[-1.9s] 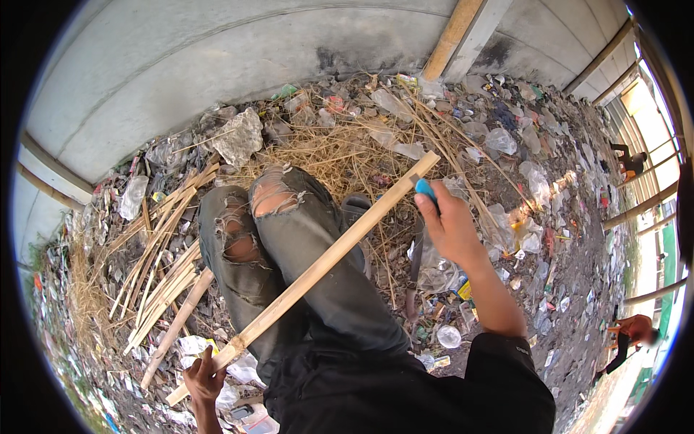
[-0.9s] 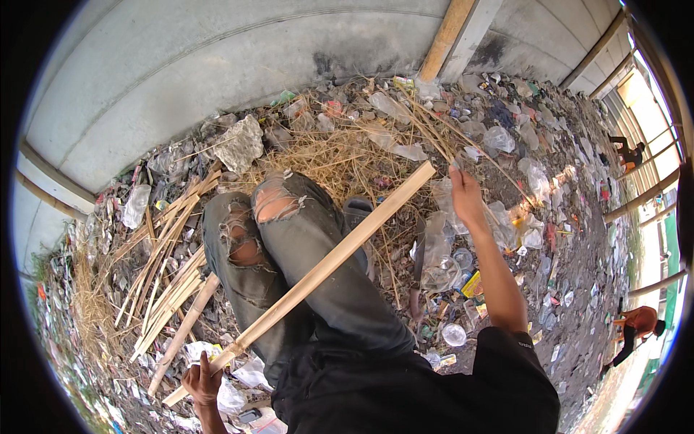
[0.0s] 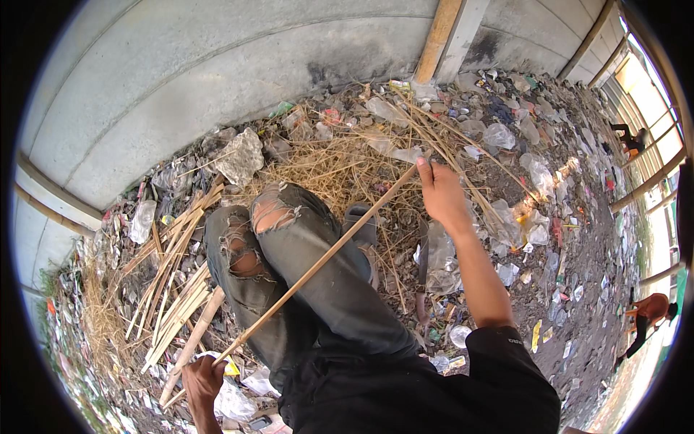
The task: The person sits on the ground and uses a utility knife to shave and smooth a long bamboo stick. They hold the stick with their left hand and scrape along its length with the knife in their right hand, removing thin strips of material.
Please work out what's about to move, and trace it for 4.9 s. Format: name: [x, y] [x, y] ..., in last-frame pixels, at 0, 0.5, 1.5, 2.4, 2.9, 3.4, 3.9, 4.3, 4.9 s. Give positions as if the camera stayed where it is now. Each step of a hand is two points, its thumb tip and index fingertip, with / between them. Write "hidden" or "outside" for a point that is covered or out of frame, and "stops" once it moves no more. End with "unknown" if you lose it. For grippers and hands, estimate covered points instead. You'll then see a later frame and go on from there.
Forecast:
long flat bamboo stick: [306, 278] [305, 278] [314, 275] [311, 279] [312, 277] [322, 267] [322, 267] [317, 271] [322, 264]
blue utility knife: [427, 165] [426, 167] [448, 161] [426, 176] [414, 182] [355, 237] [379, 203] [369, 215] [345, 250]
left hand: [222, 361]/[211, 368] [220, 361]/[209, 364] [225, 357]/[210, 365] [223, 363]/[210, 369] [238, 357]/[222, 366] [275, 329]/[257, 342] [293, 317]/[273, 331] [296, 317]/[275, 334] [312, 293]/[291, 311]
right hand: [416, 162]/[422, 181] [416, 168]/[421, 191] [449, 154]/[450, 177] [427, 168]/[432, 188] [406, 182]/[412, 202] [367, 219]/[373, 234] [382, 195]/[384, 212] [364, 215]/[371, 231] [344, 241]/[355, 266]

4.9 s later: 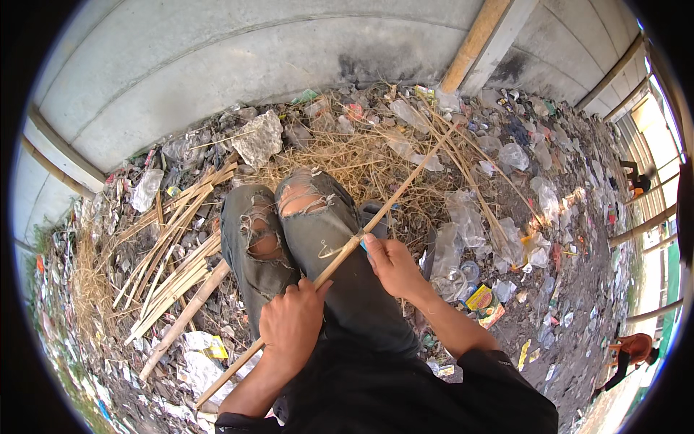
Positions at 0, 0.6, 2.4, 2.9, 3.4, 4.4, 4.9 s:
long flat bamboo stick: [342, 257] [347, 253] [348, 240] [351, 236] [355, 232] [351, 208] [366, 204]
blue utility knife: [365, 245] [380, 235] [401, 205] [407, 202] [414, 193] [375, 217] [334, 268]
right hand: [367, 236]/[372, 263] [361, 239]/[370, 252] [379, 201]/[382, 206] [381, 193]/[385, 210] [394, 179]/[395, 196] [371, 223]/[380, 230] [331, 273]/[354, 273]

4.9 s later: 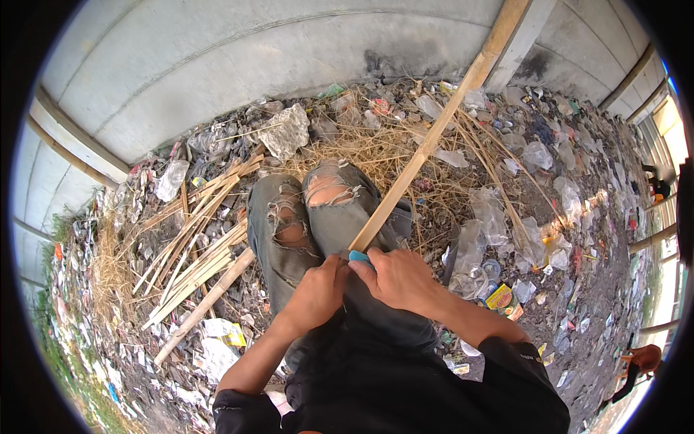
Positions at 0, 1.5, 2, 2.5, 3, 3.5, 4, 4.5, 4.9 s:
long flat bamboo stick: [393, 196] [362, 236] [362, 237] [368, 235] [393, 203] [391, 201] [388, 207] [389, 209] [380, 205]
blue utility knife: [359, 258] [411, 200] [405, 189] [512, 140] [376, 255] [379, 237] [370, 248] [413, 191] [415, 179]
left hand: [344, 270]/[338, 270] [292, 322]/[287, 318] [289, 318]/[283, 314] [299, 315]/[293, 314] [346, 276]/[337, 276] [344, 275]/[335, 276] [336, 285]/[325, 288] [331, 293]/[320, 294] [319, 290]/[310, 289]
right hand: [356, 263]/[378, 264] [391, 218]/[407, 203] [389, 194]/[395, 196] [496, 131]/[486, 139] [369, 261]/[393, 265] [370, 245]/[390, 251] [373, 235]/[393, 244] [397, 203]/[409, 213] [400, 193]/[418, 202]

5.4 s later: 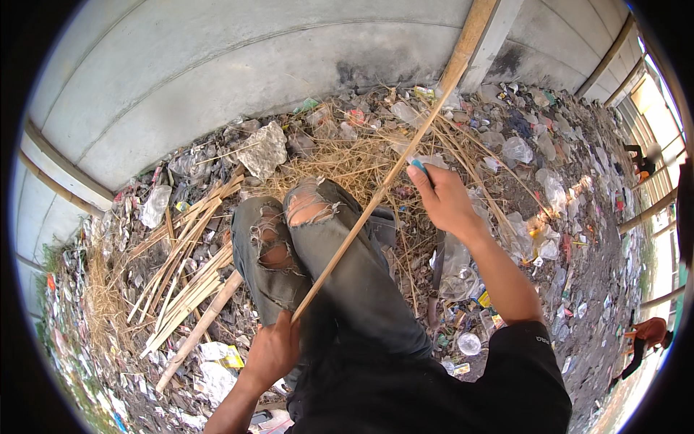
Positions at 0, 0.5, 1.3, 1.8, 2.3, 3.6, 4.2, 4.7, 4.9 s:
long flat bamboo stick: [352, 234] [358, 155] [325, 244] [341, 240] [342, 239] [343, 239] [313, 283] [306, 299] [311, 284]
blue utility knife: [419, 167] [368, 193] [358, 224] [361, 248] [352, 264] [354, 258] [379, 206] [482, 132] [444, 138]
left hand: [295, 326]/[287, 323] [359, 274]/[350, 263] [293, 287]/[273, 249] [332, 282]/[317, 256] [333, 276]/[324, 247] [337, 276]/[326, 248] [298, 333]/[286, 304] [284, 348]/[273, 324] [299, 313]/[294, 299]
right hand: [414, 166]/[425, 184] [342, 208]/[355, 193] [379, 216]/[377, 206] [358, 263]/[372, 247] [349, 272]/[371, 267] [351, 265]/[372, 266] [377, 210]/[391, 219] [479, 130]/[478, 146] [439, 142]/[441, 163]

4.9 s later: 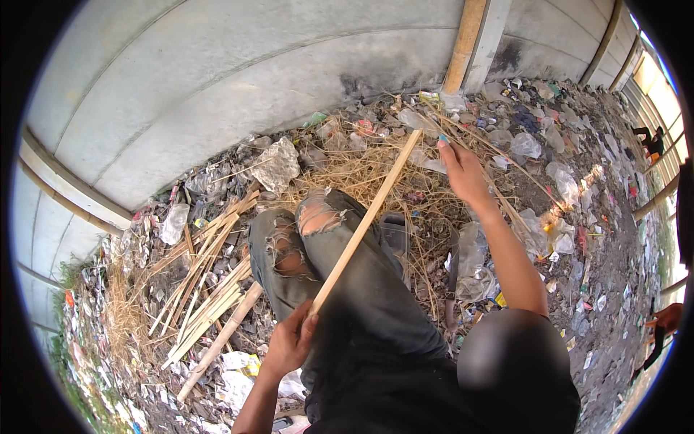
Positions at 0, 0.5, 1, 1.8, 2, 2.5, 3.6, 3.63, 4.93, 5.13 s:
long flat bamboo stick: [325, 291] [346, 258] [316, 310] [327, 279] [324, 280] [328, 280] [313, 288] [313, 289] [334, 252] [336, 248]
blue utility knife: [444, 141] [356, 274] [396, 196] [390, 271] [454, 185] [413, 189] [442, 172] [442, 173] [360, 241] [360, 241]
thin bamboo sliver: hidden hidden [345, 283] [372, 298] hidden hidden hidden hidden hidden hidden
left hand: [314, 318]/[309, 305] [340, 279]/[330, 276] [308, 340]/[297, 335] [309, 301]/[308, 312] [307, 303]/[307, 313] [306, 319]/[297, 303] [256, 353]/[249, 336] [256, 353]/[249, 336] [300, 322]/[291, 302] [306, 320]/[296, 299]
right hand: [439, 146]/[444, 166] [353, 283]/[378, 283] [395, 194]/[411, 209] [382, 287]/[383, 268] [435, 189]/[445, 185] [392, 185]/[394, 193] [439, 163]/[442, 191] [439, 163]/[442, 191] [361, 241]/[372, 258] [360, 241]/[370, 263]

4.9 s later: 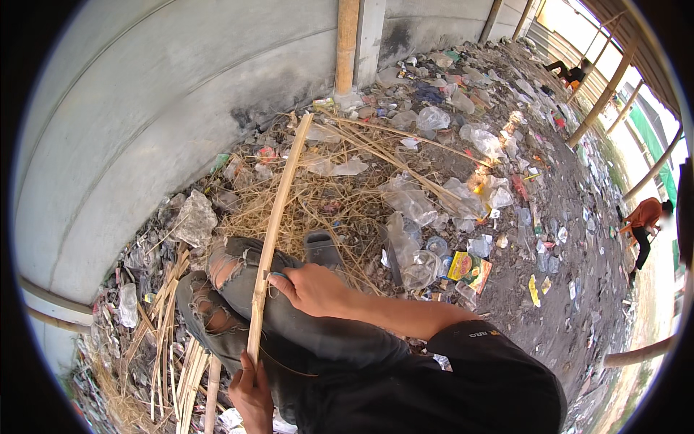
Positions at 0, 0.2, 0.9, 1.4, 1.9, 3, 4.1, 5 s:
long flat bamboo stick: [260, 293] [260, 289] [268, 301] [267, 305] [270, 295] [272, 300] [275, 292] [274, 290]
blue utility knife: [275, 278] [275, 278] [284, 274] [283, 277] [307, 265] [294, 272] [307, 208] [305, 272]
left hand: [257, 368]/[241, 352] [260, 365]/[243, 349] [271, 355]/[254, 340] [271, 354]/[255, 339] [270, 352]/[253, 337] [274, 335]/[258, 315] [275, 338]/[259, 321] [271, 341]/[258, 326]
right hand: [274, 278]/[295, 289] [272, 279]/[295, 294] [277, 273]/[303, 288] [276, 277]/[297, 288] [283, 245]/[298, 273] [304, 311]/[313, 299] [302, 208]/[315, 219] [293, 260]/[319, 277]

